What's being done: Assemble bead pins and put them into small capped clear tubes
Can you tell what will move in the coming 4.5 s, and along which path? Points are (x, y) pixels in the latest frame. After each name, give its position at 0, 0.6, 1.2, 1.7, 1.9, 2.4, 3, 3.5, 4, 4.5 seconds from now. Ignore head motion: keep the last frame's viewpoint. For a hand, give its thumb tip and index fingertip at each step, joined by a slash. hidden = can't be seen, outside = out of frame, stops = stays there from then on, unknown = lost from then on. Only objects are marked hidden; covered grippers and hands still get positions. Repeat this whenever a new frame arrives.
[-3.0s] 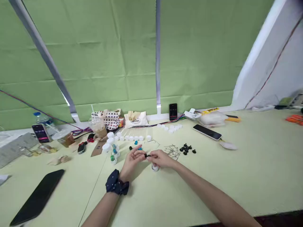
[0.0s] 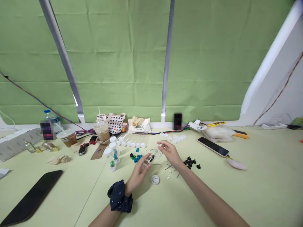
black bead pin: (151, 159) (148, 158) (143, 164) (143, 167) hidden hidden hidden hidden hidden (141, 174)
clear tube with white base: (150, 159) (148, 157) (143, 166) (143, 166) (142, 167) (140, 167) (140, 167) (141, 168) (141, 170) (140, 173)
white tube cap: hidden hidden hidden hidden hidden (162, 141) (139, 157) (140, 157) (140, 158) (140, 161)
left hand: (150, 165)/(151, 154) (148, 163)/(149, 153) (140, 156)/(148, 161) (140, 157)/(147, 163) (148, 163)/(147, 167) (148, 163)/(146, 167) (147, 163)/(147, 160) (147, 162)/(146, 165) unknown
right hand: (159, 146)/(158, 144) (160, 147)/(154, 142) (170, 157)/(169, 158) (172, 147)/(170, 144) (172, 142)/(173, 138) (161, 143)/(163, 140) (141, 162)/(142, 157) (141, 161)/(138, 157) (141, 162)/(139, 159) (140, 165)/(138, 159)

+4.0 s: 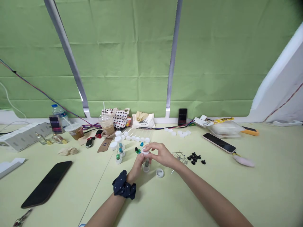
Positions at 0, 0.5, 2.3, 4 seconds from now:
clear tube with white base: (146, 163) (145, 165) hidden (116, 146)
white tube cap: (146, 152) (145, 154) hidden (113, 140)
right hand: (146, 155)/(144, 153) (145, 158)/(143, 153) (148, 142)/(147, 137) (179, 150)/(177, 148)

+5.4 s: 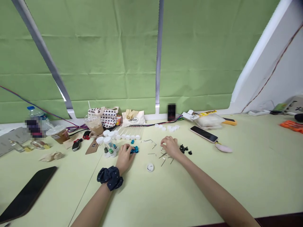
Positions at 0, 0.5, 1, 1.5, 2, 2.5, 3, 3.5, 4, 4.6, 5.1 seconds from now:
blue bead: hidden hidden hidden hidden (135, 153) (148, 158) (147, 160) (146, 161) (148, 164) (141, 156) (142, 155)
thin metal pin: hidden hidden hidden hidden hidden (153, 151) (151, 154) (151, 157) (150, 158) (140, 150) (140, 149)
left hand: (133, 153)/(135, 150) (134, 153)/(135, 150) (133, 152)/(134, 150) (134, 152)/(134, 150) (138, 154)/(138, 152) (150, 160)/(149, 158) (151, 163)/(149, 160) (150, 162)/(148, 161) (150, 161)/(153, 163) (140, 153)/(142, 153) (141, 154)/(142, 152)
right hand: (163, 146)/(162, 147) (178, 151)/(178, 149) (164, 156)/(163, 156) (168, 149)/(166, 151) (167, 147)/(165, 149) (159, 147)/(157, 150) (156, 150)/(153, 152) (154, 152)/(152, 154) (152, 155)/(149, 156) (156, 155)/(155, 155) (157, 155)/(155, 156)

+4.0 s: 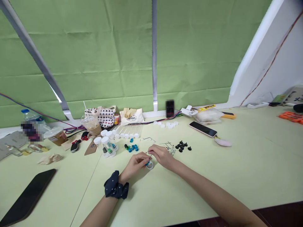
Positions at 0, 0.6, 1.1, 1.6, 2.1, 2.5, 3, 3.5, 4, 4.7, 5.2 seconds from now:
blue bead: (148, 162) (140, 154) (141, 153) (143, 156) (145, 157) stops
thin metal pin: (149, 156) (139, 149) (139, 148) (142, 150) (146, 150) stops
small metal hex key: hidden hidden hidden (153, 160) (155, 152) (155, 152) (156, 153) (154, 152) (156, 152) stops
left hand: (149, 159)/(152, 160) (139, 151)/(141, 151) (140, 153)/(141, 150) (144, 155)/(144, 155) (146, 158)/(146, 157) stops
right hand: (151, 153)/(148, 154) (155, 152)/(155, 152) (157, 153)/(155, 154) (156, 160)/(157, 165) (158, 163)/(159, 168) (157, 164)/(157, 168) (157, 166)/(158, 171) (159, 162)/(157, 166) (156, 165)/(153, 167) (157, 168)/(155, 173) (157, 168)/(155, 173)

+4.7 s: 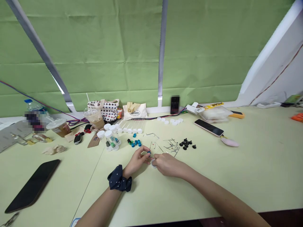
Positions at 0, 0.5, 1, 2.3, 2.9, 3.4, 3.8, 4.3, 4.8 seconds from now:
small metal hex key: (160, 149) (161, 149) (161, 149) (160, 149) (152, 149) stops
right hand: (161, 164)/(158, 169) (161, 164)/(158, 169) (162, 164)/(157, 168) (162, 164)/(153, 163) (159, 151)/(151, 149) stops

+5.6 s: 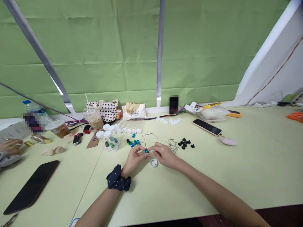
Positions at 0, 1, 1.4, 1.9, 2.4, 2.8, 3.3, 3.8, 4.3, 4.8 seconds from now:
right hand: (155, 152)/(148, 150) (155, 152)/(148, 152) (154, 153)/(148, 152) (153, 154)/(152, 156) (155, 154)/(148, 153) (152, 155)/(150, 154) (152, 153)/(153, 153) (154, 149)/(154, 153) (153, 149)/(153, 152) (153, 151)/(151, 154)

